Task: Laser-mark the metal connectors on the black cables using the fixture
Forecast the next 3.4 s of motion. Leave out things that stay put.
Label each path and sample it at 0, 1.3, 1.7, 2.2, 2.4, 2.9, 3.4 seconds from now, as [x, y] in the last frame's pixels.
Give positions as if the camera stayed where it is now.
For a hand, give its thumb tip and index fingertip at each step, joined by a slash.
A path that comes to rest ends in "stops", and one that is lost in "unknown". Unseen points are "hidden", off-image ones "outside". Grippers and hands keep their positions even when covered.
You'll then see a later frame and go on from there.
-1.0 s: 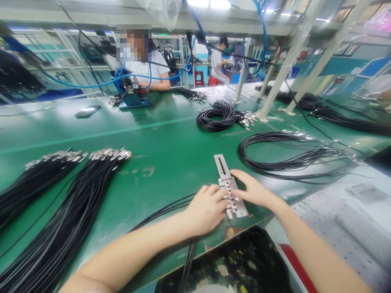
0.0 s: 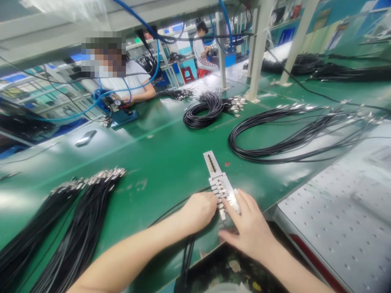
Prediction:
left hand: [215, 204]/[213, 208] [213, 205]/[211, 208] [214, 206]/[213, 210] [200, 204]/[198, 193] [203, 200]/[199, 192] [198, 199]/[200, 197] [208, 222]/[202, 210]
right hand: [223, 227]/[224, 200] [225, 221]/[222, 201] stops

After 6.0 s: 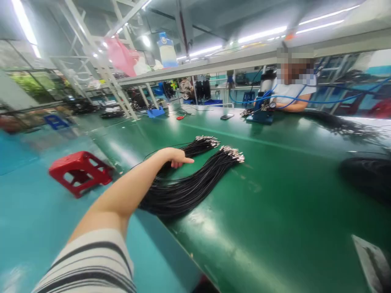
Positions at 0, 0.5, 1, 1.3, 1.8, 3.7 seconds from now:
hinged metal slotted fixture: [376, 273] [376, 273] outside outside stops
small bunch of black cables: [171, 167] [158, 205] hidden hidden hidden hidden
left hand: [193, 163]/[181, 167] [174, 211]/[169, 199] [217, 224]/[222, 208] [357, 270]/[361, 264] [335, 242]/[341, 245] unknown

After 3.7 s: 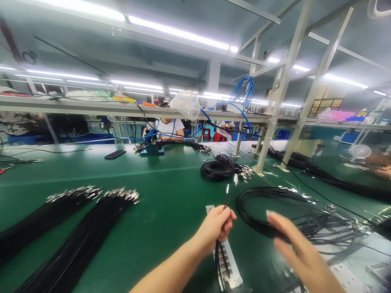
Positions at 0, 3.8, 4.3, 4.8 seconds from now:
small bunch of black cables: [219, 240] [209, 216] [170, 220] [133, 251]

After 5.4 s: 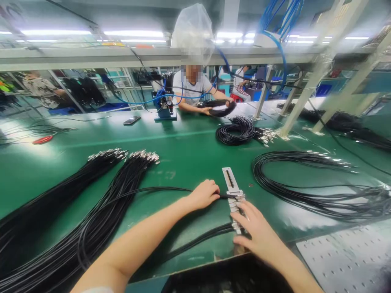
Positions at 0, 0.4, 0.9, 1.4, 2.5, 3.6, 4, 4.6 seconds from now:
small bunch of black cables: [171, 210] [176, 206] [178, 204] [180, 204] [182, 207] [180, 209] [183, 208] [183, 207]
left hand: [219, 195]/[218, 194] [218, 199]/[218, 200] [213, 194]/[214, 196] [215, 196]/[217, 198] [217, 195]/[227, 194] [222, 198]/[221, 200] [224, 199]/[222, 203] [223, 203]/[230, 202]
right hand: [237, 236]/[232, 214] [235, 229]/[233, 213] [245, 202]/[240, 194] [243, 202]/[238, 200] [240, 201]/[236, 196] [250, 204]/[243, 201] [251, 208]/[238, 200] [248, 207]/[237, 200]

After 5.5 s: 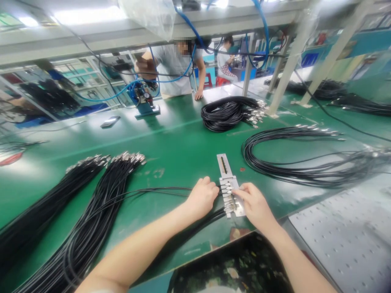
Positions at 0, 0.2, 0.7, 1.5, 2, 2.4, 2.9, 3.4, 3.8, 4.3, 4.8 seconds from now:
small bunch of black cables: [171, 207] [172, 205] [172, 207] [171, 198] [175, 192] [178, 189] [171, 194] [172, 194] [174, 191] [173, 192] [172, 195]
left hand: [215, 191]/[213, 197] [216, 192]/[223, 192] [218, 203]/[220, 199] [216, 197]/[215, 200] [218, 202]/[224, 197] [219, 202]/[226, 198] [215, 215]/[212, 214] [215, 201]/[215, 205] [219, 203]/[222, 203] [223, 211]/[227, 203] [219, 206]/[219, 208]
right hand: [246, 196]/[232, 192] [244, 197]/[232, 192] [246, 197]/[234, 192] [249, 198]/[236, 194] [245, 199]/[234, 194] [243, 200]/[234, 195] [255, 201]/[241, 195] [252, 202]/[238, 196] [250, 204]/[236, 199] [250, 203]/[236, 200] [258, 205]/[243, 201]

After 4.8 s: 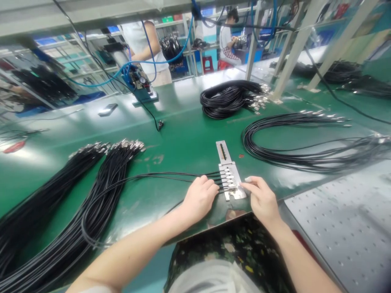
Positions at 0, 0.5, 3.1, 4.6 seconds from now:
hinged metal slotted fixture: [231, 180] [230, 178] [243, 182] [390, 256]
small bunch of black cables: [171, 179] [174, 176] [177, 184] [337, 267]
left hand: [217, 189]/[216, 192] [218, 191]/[219, 192] [237, 172]/[240, 169] [354, 228]/[346, 230]

